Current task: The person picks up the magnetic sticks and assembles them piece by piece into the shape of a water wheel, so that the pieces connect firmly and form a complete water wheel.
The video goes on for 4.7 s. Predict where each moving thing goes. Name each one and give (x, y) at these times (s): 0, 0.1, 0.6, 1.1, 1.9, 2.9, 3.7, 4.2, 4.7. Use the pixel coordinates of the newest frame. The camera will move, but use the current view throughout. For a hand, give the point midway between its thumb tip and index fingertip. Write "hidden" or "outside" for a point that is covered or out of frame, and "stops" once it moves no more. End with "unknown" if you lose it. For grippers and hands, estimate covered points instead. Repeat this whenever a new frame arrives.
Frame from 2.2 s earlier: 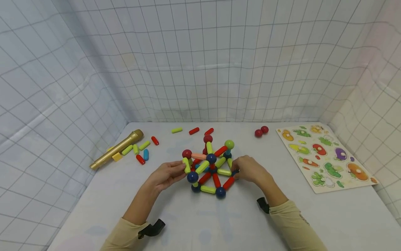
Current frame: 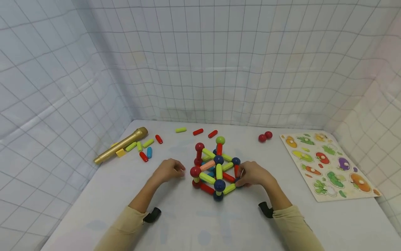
red magnetic stick: (143, 157) (143, 157) (145, 160) (169, 158) (200, 160) (210, 170) stops
blue magnetic stick: (149, 152) (149, 152) (149, 152) (149, 152) (149, 152) (149, 152) (149, 152) (149, 152) (162, 151)
left hand: (171, 167) (160, 161) (138, 154) (163, 155) (190, 150) (182, 154) (189, 177) unknown
right hand: (231, 181) (231, 181) (231, 179) (231, 179) (232, 179) (232, 180) (235, 177) (233, 173) (230, 175)

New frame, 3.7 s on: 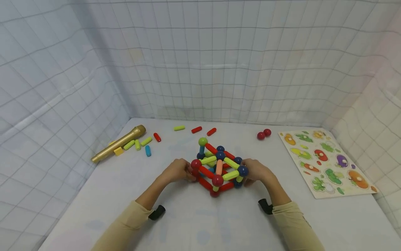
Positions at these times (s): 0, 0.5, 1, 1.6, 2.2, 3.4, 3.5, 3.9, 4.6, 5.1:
blue magnetic stick: (148, 151) (148, 151) (160, 150) (197, 153) (197, 156) (196, 167) stops
right hand: (234, 175) (232, 171) (229, 173) (229, 173) (229, 173) (233, 160) (232, 162) (232, 164) (234, 157) (234, 149)

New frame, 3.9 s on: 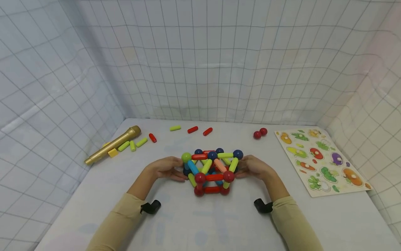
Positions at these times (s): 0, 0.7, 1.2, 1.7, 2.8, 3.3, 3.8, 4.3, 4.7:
magnetic stick-and-ball wheel structure: (212, 170) (214, 163) stops
lime green magnetic stick: (123, 146) (123, 146) (123, 146) (123, 146) hidden hidden (139, 151) (211, 165) (219, 167)
left hand: (180, 164) (183, 156) (184, 151) (184, 147) (132, 139) (123, 146) (133, 151) (206, 164) (216, 166)
right hand: (228, 164) (231, 157) (231, 149) stops

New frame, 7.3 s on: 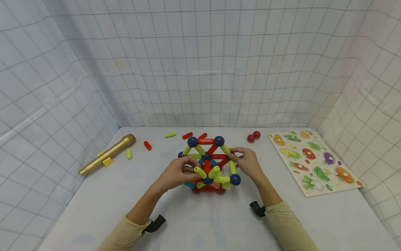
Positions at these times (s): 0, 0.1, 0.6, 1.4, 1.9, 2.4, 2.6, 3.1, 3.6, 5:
red magnetic ball: (251, 138) (251, 138) (251, 138) (251, 138) (249, 139) (246, 141) (242, 143) (225, 159) (219, 166) (221, 164)
left hand: (193, 171) (194, 171) (173, 153) (177, 153) stops
right hand: (222, 153) (222, 153) (222, 153) (242, 135) (242, 140) (238, 140) (233, 143) (216, 160) (211, 167) (242, 140)

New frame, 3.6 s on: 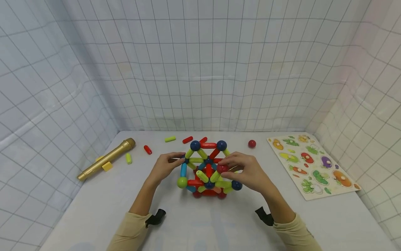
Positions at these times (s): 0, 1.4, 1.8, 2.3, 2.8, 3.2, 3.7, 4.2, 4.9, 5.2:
red magnetic ball: (252, 144) (252, 142) (244, 137) (213, 151) (195, 169) (195, 170) (204, 166) stops
lime green magnetic stick: (128, 158) (128, 158) (128, 158) (128, 158) (128, 158) (128, 158) (128, 158) (128, 158) (134, 154) (161, 167)
left hand: (179, 157) (179, 157) (179, 157) (178, 156) (179, 157) (178, 157) (179, 156) (170, 150) (128, 156) (157, 165)
right hand: (214, 170) (242, 144) (235, 136) (201, 155) (185, 173) (185, 174) (228, 153) (229, 182) stops

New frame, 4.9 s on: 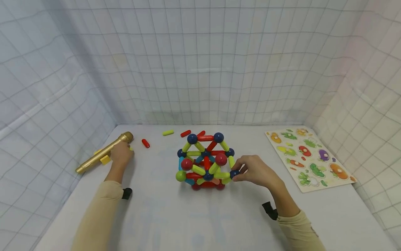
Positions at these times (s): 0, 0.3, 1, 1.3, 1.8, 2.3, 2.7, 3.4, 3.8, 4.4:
lime green magnetic stick: (131, 149) (158, 161) (183, 168) stops
red magnetic stick: (145, 143) (145, 143) (145, 143) (145, 143) (147, 142) (148, 142) (152, 146) (167, 139) (204, 152) (214, 160)
left hand: (126, 150) (154, 159) (179, 167) (183, 167) (158, 144) (140, 142) (142, 145) (163, 141) (197, 156) (207, 162)

